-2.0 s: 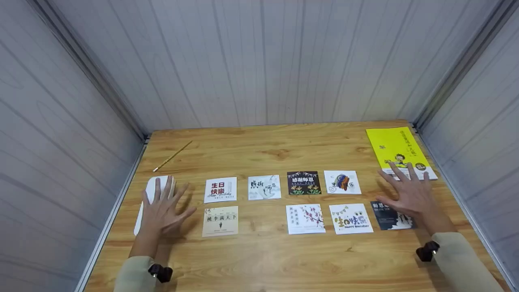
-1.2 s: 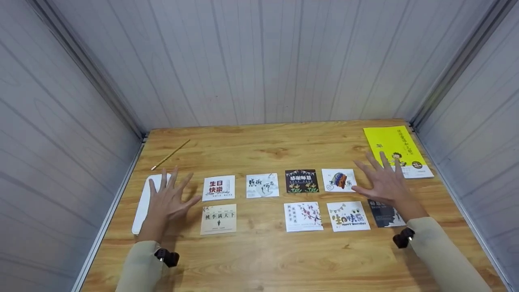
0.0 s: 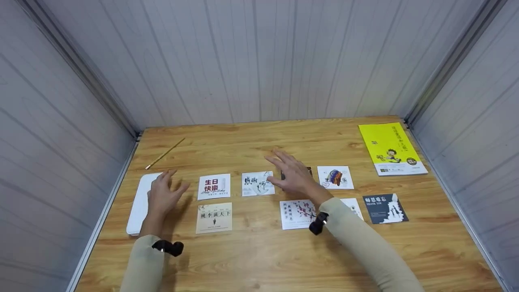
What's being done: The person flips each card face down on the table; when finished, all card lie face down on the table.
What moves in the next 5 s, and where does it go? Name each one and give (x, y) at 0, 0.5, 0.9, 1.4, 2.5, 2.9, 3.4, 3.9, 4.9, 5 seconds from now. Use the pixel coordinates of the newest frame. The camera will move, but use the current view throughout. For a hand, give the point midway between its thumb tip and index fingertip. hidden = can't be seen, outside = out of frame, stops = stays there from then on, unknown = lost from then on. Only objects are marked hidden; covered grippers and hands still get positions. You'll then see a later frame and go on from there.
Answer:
left hand: (179, 175) (188, 167) (195, 169) (203, 180) (205, 185) (205, 186) (205, 185) (202, 180) (210, 171) (211, 171)
right hand: (264, 166) (237, 164) (226, 166) (218, 177) (218, 189) (217, 189) (216, 189) (215, 184) (214, 176) (215, 174)

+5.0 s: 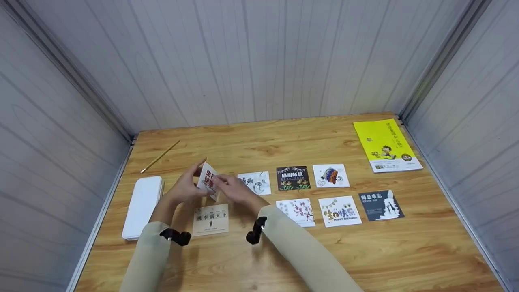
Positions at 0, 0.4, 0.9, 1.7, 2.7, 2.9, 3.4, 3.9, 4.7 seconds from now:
left hand: (206, 173) (209, 175) (214, 176) (216, 182) (212, 191) (210, 192) (211, 188) (226, 178) (241, 181)
right hand: (210, 176) (211, 173) (214, 171) (221, 174) (230, 178) (233, 178) (238, 175) (251, 172) (258, 178)

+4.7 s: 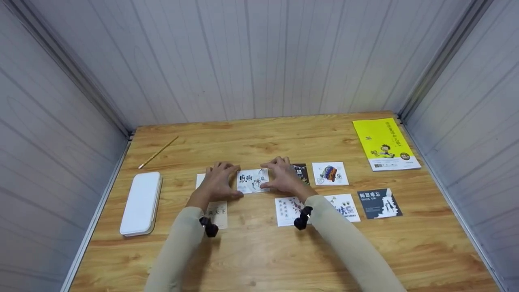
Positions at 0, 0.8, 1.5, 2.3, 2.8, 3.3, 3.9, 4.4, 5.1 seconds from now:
white card with black ink calligraphy: (253, 181) (253, 181) (253, 181) (254, 178) (254, 175) (255, 172) stops
left hand: (240, 178) (239, 181) (239, 180) (240, 174) (244, 169) (250, 166) (253, 166) (258, 167) (253, 175)
right hand: (257, 175) (257, 178) (257, 179) (257, 178) (257, 178) (256, 177) (257, 167) (256, 158) (261, 161)

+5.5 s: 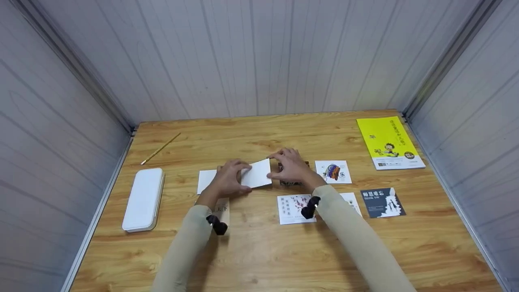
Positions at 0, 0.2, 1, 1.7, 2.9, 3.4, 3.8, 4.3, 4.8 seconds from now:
left hand: (250, 177) (248, 179) (240, 180) (247, 173) (284, 165) (284, 170) (285, 171) (284, 172) (285, 165)
right hand: (264, 165) (263, 168) (260, 176) (265, 168) (298, 168) stops

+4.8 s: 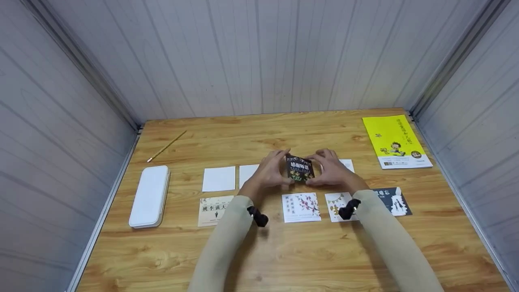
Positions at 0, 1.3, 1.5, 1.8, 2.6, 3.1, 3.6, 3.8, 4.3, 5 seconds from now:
left hand: (290, 163) (298, 156) (299, 155) (302, 155) (297, 164) (293, 171) (286, 172) (282, 172) (282, 172) (294, 166)
right hand: (303, 169) (305, 156) (303, 154) (300, 153) (306, 153) (306, 162) (304, 166) (302, 169) (304, 170) (313, 165)

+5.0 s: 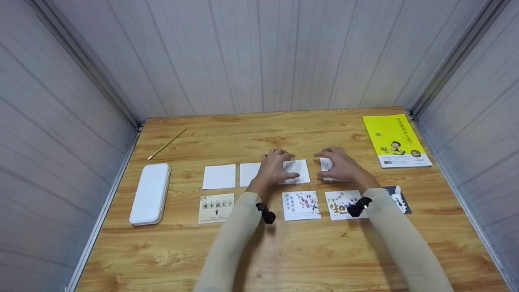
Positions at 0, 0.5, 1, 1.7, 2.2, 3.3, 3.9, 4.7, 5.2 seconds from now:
left hand: (294, 164) (316, 164) (323, 167) stops
right hand: (313, 163) (332, 163) (339, 166) stops

